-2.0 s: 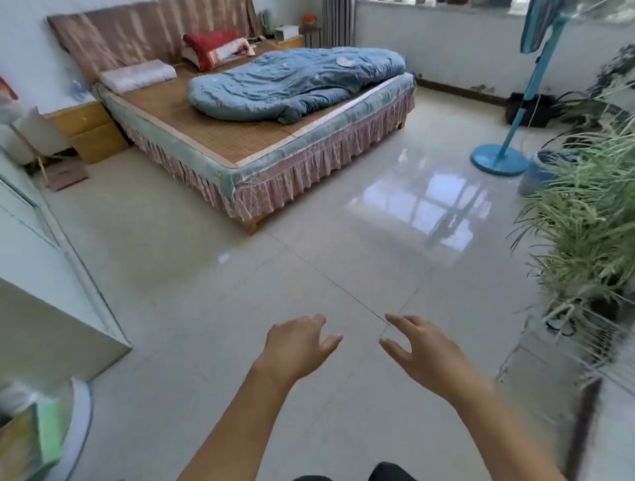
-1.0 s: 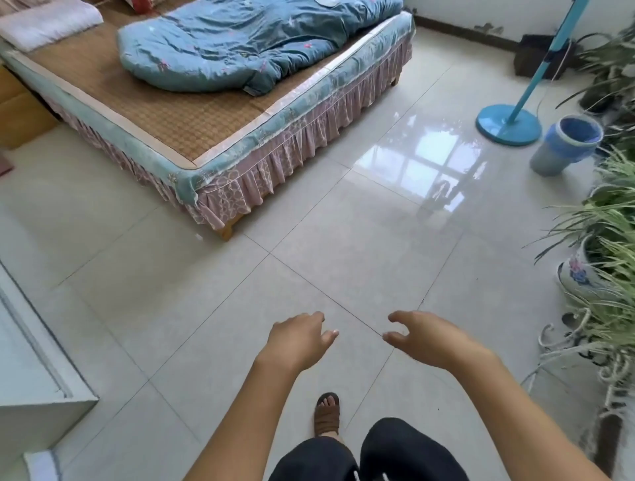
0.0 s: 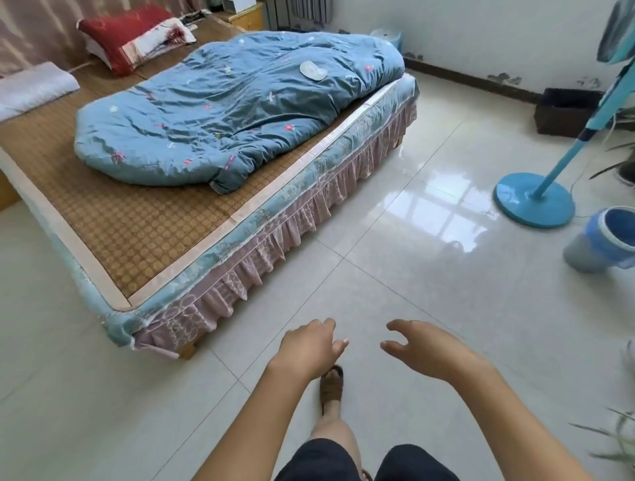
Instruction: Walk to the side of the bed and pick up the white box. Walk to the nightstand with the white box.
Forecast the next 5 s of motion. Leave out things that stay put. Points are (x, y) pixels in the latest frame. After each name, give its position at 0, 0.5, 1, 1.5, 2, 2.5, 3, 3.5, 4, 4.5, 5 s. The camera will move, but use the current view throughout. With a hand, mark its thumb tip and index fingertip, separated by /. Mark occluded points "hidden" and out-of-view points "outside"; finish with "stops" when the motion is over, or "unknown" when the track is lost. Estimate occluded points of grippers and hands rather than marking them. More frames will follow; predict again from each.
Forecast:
white eye mask with a floral side: (313, 70) (313, 70) (313, 70) (313, 70) (313, 70) (315, 70) (316, 77) (332, 48) (375, 10) outside outside
left hand: (345, 336)/(330, 326) (345, 184)/(335, 188) (371, 112)/(361, 120) (359, 78)/(352, 87) (331, 54)/(325, 62) (317, 66)/(310, 73) (318, 72)/(312, 79) (331, 45)/(330, 47) (374, 11)/(375, 8) outside outside
right hand: (379, 337)/(384, 319) (382, 182)/(387, 179) (399, 103)/(402, 105) (380, 69)/(382, 73) (351, 46)/(353, 51) (350, 44)/(351, 50) (350, 43)/(350, 49) (364, 34)/(365, 39) (398, 14)/(400, 19) outside/(453, 2) outside

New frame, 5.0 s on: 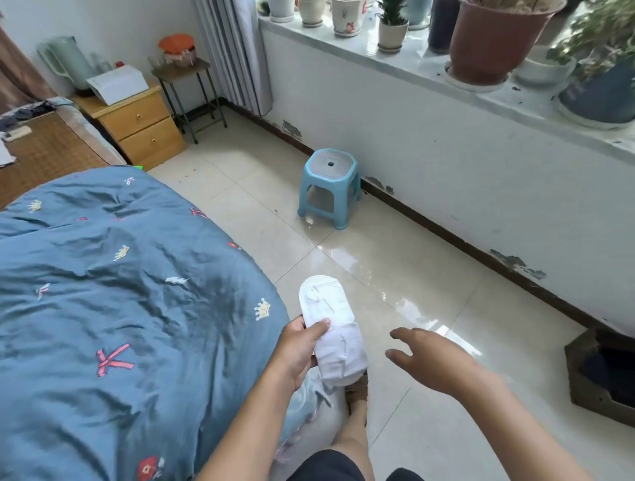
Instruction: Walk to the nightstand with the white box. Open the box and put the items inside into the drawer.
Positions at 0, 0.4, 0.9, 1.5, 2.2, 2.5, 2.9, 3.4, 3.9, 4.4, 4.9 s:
white eye mask with a floral side: (333, 329) (318, 211) (274, 147) (213, 99) (140, 60) (130, 45) (116, 42) (77, 41) (76, 52) (81, 59) (84, 74)
left hand: (329, 322)/(334, 320) (312, 208)/(316, 204) (267, 143)/(269, 140) (204, 96)/(205, 93) (136, 59)/(136, 55) (124, 43)/(124, 40) (108, 36)/(109, 40) (69, 36)/(72, 40) (68, 47)/(72, 52) (79, 62)/(78, 58) (74, 76)/(76, 73)
right hand: (386, 342)/(388, 325) (368, 214)/(367, 209) (313, 130)/(313, 130) (240, 88)/(239, 91) (169, 50)/(171, 54) (154, 37)/(156, 42) (137, 34)/(139, 40) (104, 32)/(108, 37) (93, 39)/(96, 45) (86, 52)/(84, 57) (88, 69)/(88, 76)

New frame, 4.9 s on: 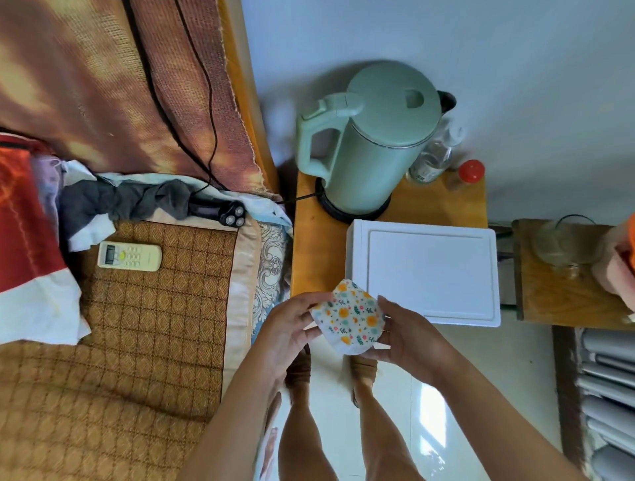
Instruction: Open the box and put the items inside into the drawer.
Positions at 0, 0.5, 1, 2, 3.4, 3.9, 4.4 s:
white eye mask with a floral side: (348, 317) (347, 314) (398, 281) (393, 278) (314, 258) (317, 237) (317, 237)
clear plastic storage box drawer: (349, 260) (349, 260) (349, 260) (340, 267) (314, 271) (314, 273) (327, 271)
left hand: (317, 304)/(331, 294) (344, 304)/(337, 276) (352, 272)/(355, 271) (345, 269)/(332, 251) (308, 271)/(296, 263) (272, 263)/(258, 253) (313, 257)/(309, 254)
right hand: (374, 301)/(356, 308) (361, 303)/(344, 305) (405, 284)/(407, 280) (394, 297)/(413, 267) (373, 292)/(374, 265) (382, 297)/(389, 269) (385, 306)/(391, 275)

